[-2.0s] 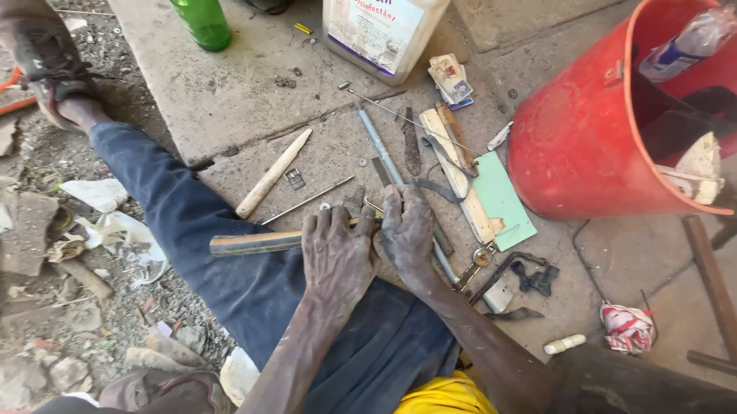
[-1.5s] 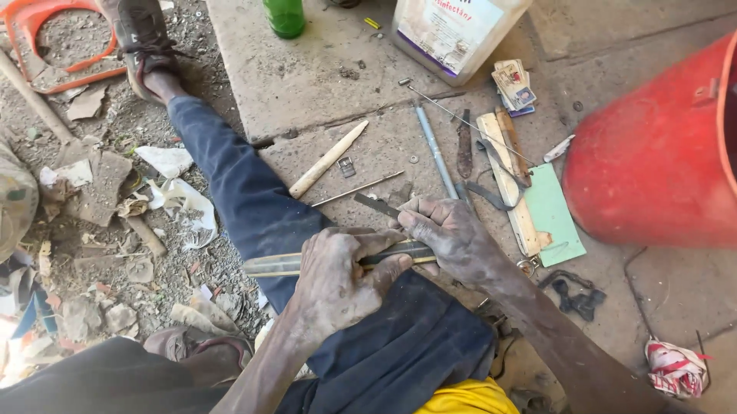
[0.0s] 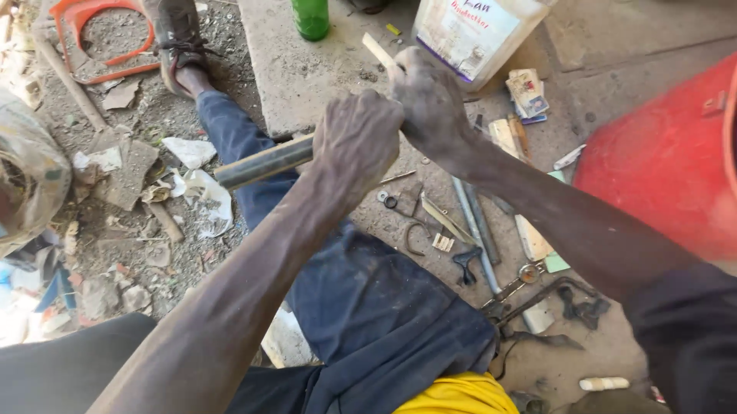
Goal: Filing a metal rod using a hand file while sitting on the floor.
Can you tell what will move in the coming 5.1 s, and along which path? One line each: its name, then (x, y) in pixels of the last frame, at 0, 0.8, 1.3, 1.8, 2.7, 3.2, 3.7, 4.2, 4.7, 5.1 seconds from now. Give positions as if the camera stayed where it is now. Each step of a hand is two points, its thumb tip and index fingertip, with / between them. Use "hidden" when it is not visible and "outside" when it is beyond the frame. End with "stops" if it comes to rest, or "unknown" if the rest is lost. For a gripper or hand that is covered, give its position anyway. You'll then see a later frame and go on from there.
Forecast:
dark rod with yellowish edges: (311, 147) (288, 82) (255, 126) (326, 111) (239, 134) (259, 153) (253, 138) (356, 109) (421, 149) (277, 184)
thin flat metal file blade: (385, 58) (361, 47) (342, 39) hidden hidden (348, 80) hidden hidden hidden (342, 111)
left hand: (382, 120)/(377, 135) (382, 41)/(379, 52) (356, 94)/(358, 101) (366, 104)/(368, 97) (341, 97)/(344, 108) (339, 127)/(342, 133) (354, 108)/(347, 125) (379, 73)/(357, 89) (382, 143)/(383, 122) (349, 145)/(350, 116)
right hand: (399, 71)/(400, 80) (397, 24)/(420, 43) (355, 51)/(363, 57) (355, 66)/(335, 76) (342, 83)/(345, 82) (351, 117)/(360, 125) (366, 97)/(374, 105) (415, 119)/(392, 82) (408, 118)/(415, 145) (358, 130)/(359, 130)

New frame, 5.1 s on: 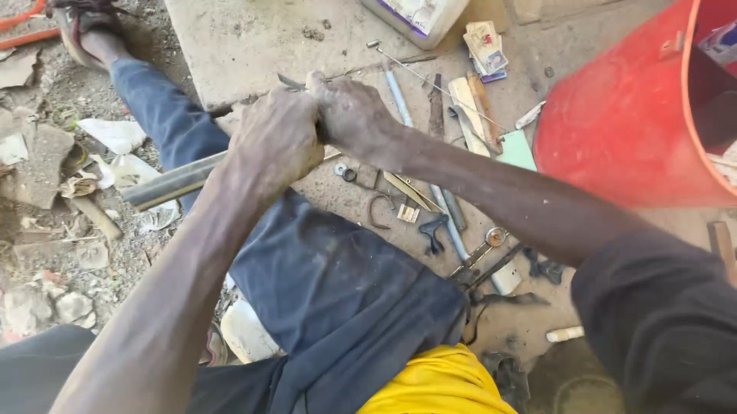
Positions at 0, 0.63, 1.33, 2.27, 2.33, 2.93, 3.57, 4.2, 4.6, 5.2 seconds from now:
dark rod with yellowish edges: (230, 167) (244, 194) (263, 163) (191, 214) (186, 221) (205, 213) (220, 204) (216, 242) (228, 249) (234, 242)
thin flat metal file blade: (297, 85) (316, 109) (295, 75) (252, 113) (254, 118) (270, 106) (269, 103) (232, 140) (273, 150) (282, 196)
left hand: (304, 120)/(302, 88) (349, 167)/(339, 171) (322, 147)/(321, 143) (277, 179)/(271, 168) (280, 182)/(279, 174) (301, 168)/(300, 163) (311, 201)/(305, 171) (281, 238)/(274, 193) (282, 220)/(285, 199) (284, 219)/(290, 217)
right hand: (316, 105)/(319, 105) (327, 131)/(350, 136) (321, 89)/(325, 101) (253, 118)/(282, 134) (276, 133)/(290, 140) (290, 117)/(299, 120) (294, 100)/(304, 122) (259, 141)/(262, 159) (287, 161)/(284, 166) (290, 212)/(286, 199)

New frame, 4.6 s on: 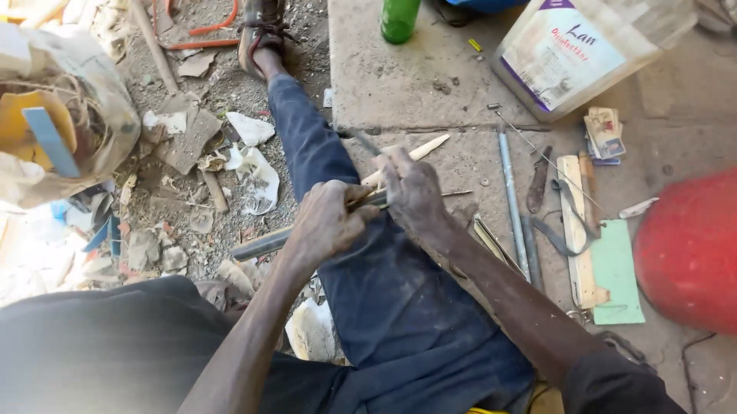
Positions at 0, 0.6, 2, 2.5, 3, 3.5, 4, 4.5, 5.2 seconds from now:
dark rod with yellowish edges: (313, 227) (311, 224) (317, 225) (318, 228) (325, 225) (316, 224) (324, 222) (318, 221) (320, 240)
thin flat metal file blade: (373, 149) (369, 191) (378, 212) (372, 195) (389, 222) (388, 205) (380, 206) (385, 215) (372, 211)
left hand: (369, 212)/(372, 195) (362, 214)/(365, 214) (364, 219)/(366, 221) (360, 219)/(363, 223) (362, 224)/(369, 220) (366, 212)/(363, 208) (363, 220)/(363, 212) (362, 218)/(364, 212) (368, 232)/(366, 234)
right hand: (383, 162)/(377, 166) (374, 208)/(371, 196) (384, 227)/(374, 197) (382, 222)/(371, 187) (397, 246)/(385, 209) (389, 228)/(392, 230) (383, 225)/(376, 202) (392, 237)/(383, 206) (380, 235)/(376, 220)

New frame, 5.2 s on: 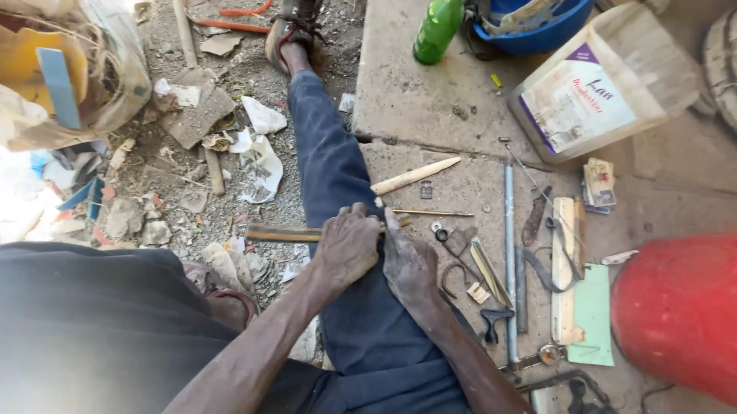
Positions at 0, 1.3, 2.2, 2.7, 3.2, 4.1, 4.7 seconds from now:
dark rod with yellowish edges: (327, 233) (327, 218) (329, 221) (327, 221) (324, 232) (332, 227) (329, 219)
thin flat metal file blade: (385, 214) (395, 217) (390, 209) (396, 229) (381, 211) (397, 228) (386, 204)
left hand: (376, 234)/(372, 235) (370, 224)/(368, 229) (370, 231)/(370, 233) (365, 232)/(368, 234) (365, 235)/(367, 237) (366, 228)/(371, 234) (364, 226)/(370, 230)
right hand: (389, 238)/(386, 223) (397, 245)/(391, 214) (394, 237)/(391, 205) (398, 253)/(393, 223) (389, 236)/(385, 201) (398, 243)/(390, 211) (391, 230)/(385, 200)

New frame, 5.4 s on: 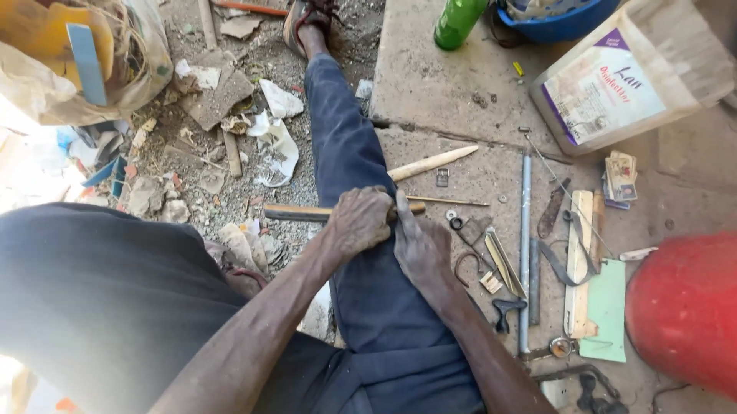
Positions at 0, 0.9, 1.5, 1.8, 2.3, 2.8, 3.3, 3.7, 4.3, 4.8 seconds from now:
thin flat metal file blade: (398, 197) (400, 212) (400, 211) (395, 205) (405, 207) (407, 208) (409, 201) (420, 220) (411, 200) (404, 194)
left hand: (379, 222)/(383, 222) (373, 221)/(375, 225) (376, 221)/(380, 223) (378, 223)/(381, 228) (393, 224)/(377, 226) (393, 209)/(381, 211) (389, 198)/(379, 203) (399, 211)/(387, 215) stops
right hand: (402, 227)/(397, 194) (401, 242)/(395, 211) (402, 237)/(397, 206) (400, 227)/(398, 200) (402, 221)/(413, 219) (412, 226)/(418, 220) (429, 365)/(408, 327) (445, 249)/(451, 231) (415, 216)/(420, 207) (411, 210)/(408, 201)

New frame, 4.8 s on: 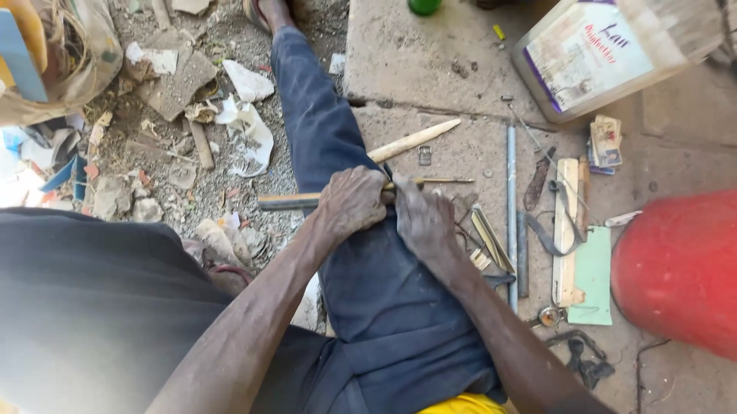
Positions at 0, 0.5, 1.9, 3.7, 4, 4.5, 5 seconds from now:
dark rod with yellowish edges: (341, 197) (333, 199) (342, 203) (333, 212) (337, 212) (348, 211) (365, 211)
thin flat metal file blade: (391, 178) (397, 200) (395, 182) (379, 184) (385, 183) (398, 185) (414, 186)
left hand: (385, 200)/(371, 202) (384, 198)/(374, 198) (382, 201)/(374, 210) (380, 205)/(375, 214) (384, 206)/(384, 208) (393, 210)/(387, 211) (409, 197)/(407, 199)
right hand: (400, 195)/(396, 185) (405, 213)/(400, 196) (399, 203)/(393, 187) (402, 200)/(397, 200) (395, 208)/(388, 178) (404, 208)/(402, 199) (421, 209)/(424, 206)

